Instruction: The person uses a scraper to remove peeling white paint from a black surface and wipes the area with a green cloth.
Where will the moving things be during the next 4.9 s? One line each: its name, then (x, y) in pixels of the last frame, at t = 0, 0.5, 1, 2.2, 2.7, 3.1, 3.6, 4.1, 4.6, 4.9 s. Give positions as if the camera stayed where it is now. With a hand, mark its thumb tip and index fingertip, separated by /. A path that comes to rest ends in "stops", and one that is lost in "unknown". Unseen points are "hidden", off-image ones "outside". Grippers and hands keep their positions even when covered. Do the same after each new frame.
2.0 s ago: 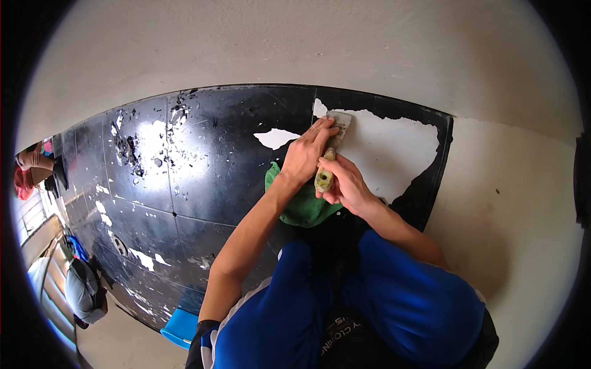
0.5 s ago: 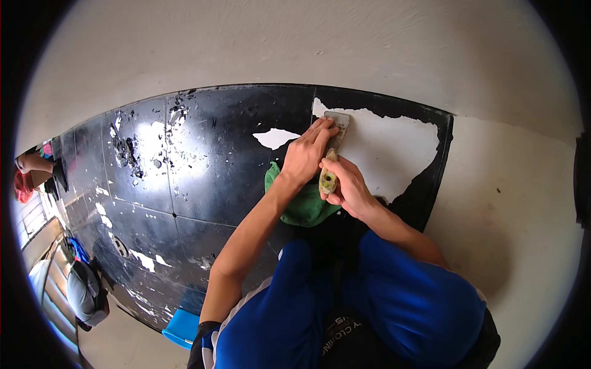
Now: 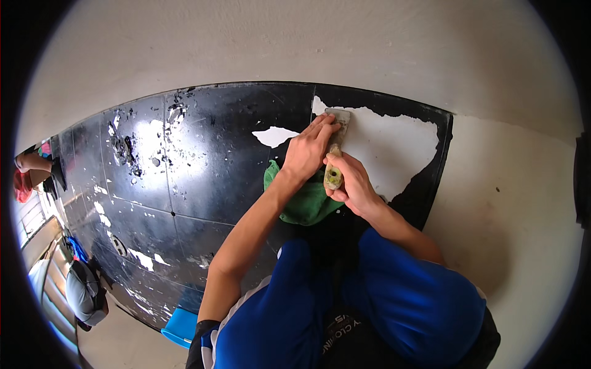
left hand: (327, 141)/(334, 125) (330, 139)/(336, 125) (329, 139)/(335, 124) (327, 137)/(334, 122) (328, 136)/(334, 122) (323, 135)/(329, 120) (323, 133)/(330, 118) stops

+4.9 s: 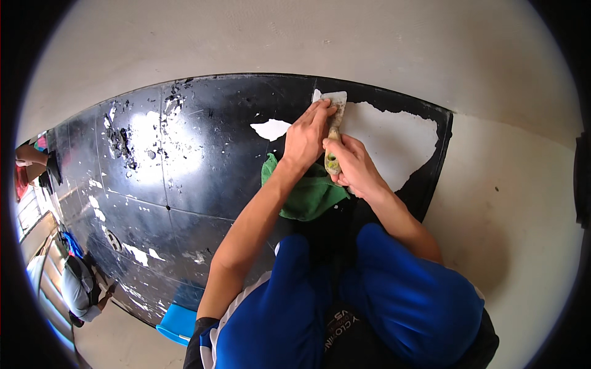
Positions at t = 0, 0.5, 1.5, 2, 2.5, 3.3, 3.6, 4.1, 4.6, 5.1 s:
metal scraper with yellowish handle: (333, 132) (337, 133) (337, 130) (346, 157) (363, 154) (337, 156) (328, 151) (331, 154) (334, 142) (342, 133)
green cloth: (306, 196) (306, 196) (306, 196) (306, 196) (306, 196) (303, 198) (340, 216) (335, 239) stops
left hand: (325, 124)/(332, 108) (326, 124)/(332, 108) (326, 123)/(332, 106) (325, 144)/(331, 128) (332, 122)/(322, 93) (321, 216)/(318, 184) (345, 226)/(335, 198) (333, 232)/(325, 213) (326, 225)/(324, 214) (326, 223)/(324, 214)
right hand: (326, 139)/(326, 150) (329, 140)/(328, 151) (329, 138)/(329, 149) (340, 173)/(340, 178) (356, 170)/(353, 173) (333, 168)/(329, 174) (331, 169)/(320, 162) (320, 179)/(317, 163) (327, 150)/(321, 141) (336, 141)/(328, 136)

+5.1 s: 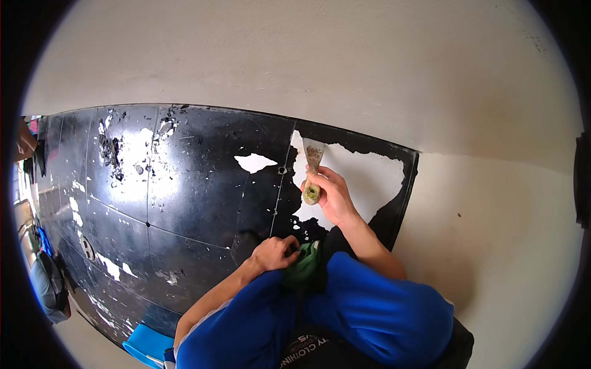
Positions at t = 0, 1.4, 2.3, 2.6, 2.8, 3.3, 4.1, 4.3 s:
metal scraper with yellowish handle: (313, 171) (312, 192) (306, 178) stops
left hand: (297, 254)/(295, 246) (292, 244)/(288, 238) (298, 166)/(305, 155) stops
right hand: (308, 177)/(301, 173) (302, 215)/(307, 193) (301, 177)/(302, 181) (305, 174)/(305, 179) stops

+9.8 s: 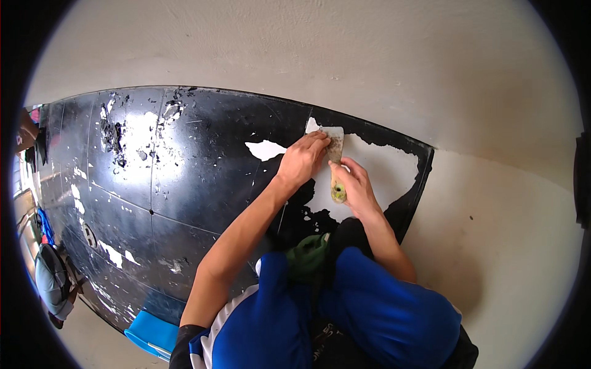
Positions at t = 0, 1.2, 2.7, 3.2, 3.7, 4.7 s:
metal scraper with yellowish handle: (335, 163) (333, 162) (306, 149) (320, 141) (331, 140) (331, 177)
left hand: (320, 150)/(326, 139) (318, 148)/(323, 137) (312, 222)/(318, 215) (295, 237)/(302, 230) (293, 233)/(299, 227) (310, 190)/(312, 166)
right hand: (334, 162)/(329, 163) (330, 161)/(327, 164) (315, 164)/(309, 147) (331, 160)/(327, 141) (330, 159)/(328, 141) (320, 207)/(332, 171)

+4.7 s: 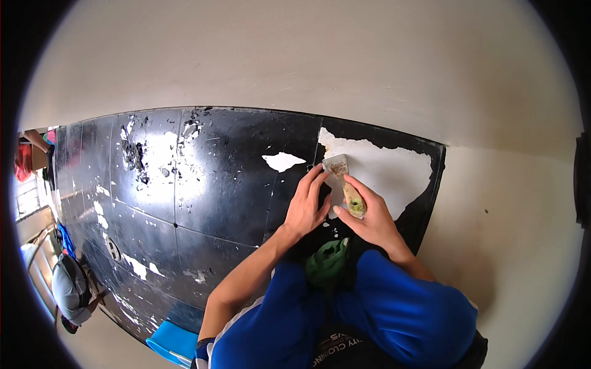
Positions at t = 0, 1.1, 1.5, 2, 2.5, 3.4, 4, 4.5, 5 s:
metal scraper with yellowish handle: (344, 183) (331, 172) (331, 170) (336, 170) (341, 172) (342, 172) (368, 164) (373, 173) (348, 167)
left hand: (326, 197)/(326, 174) (330, 166)/(337, 153) (330, 164)/(337, 151) (333, 165)/(340, 151) (336, 168)/(343, 153) (337, 165)/(344, 151) (350, 159)/(354, 148) (352, 168)/(357, 156) (333, 159)/(339, 148)
right hand: (335, 212)/(344, 177) (319, 196)/(327, 168) (319, 198)/(327, 167) (322, 195)/(329, 169) (328, 198)/(334, 172) (332, 196)/(335, 172) (371, 182)/(373, 163) (377, 190)/(378, 171) (346, 189)/(354, 166)

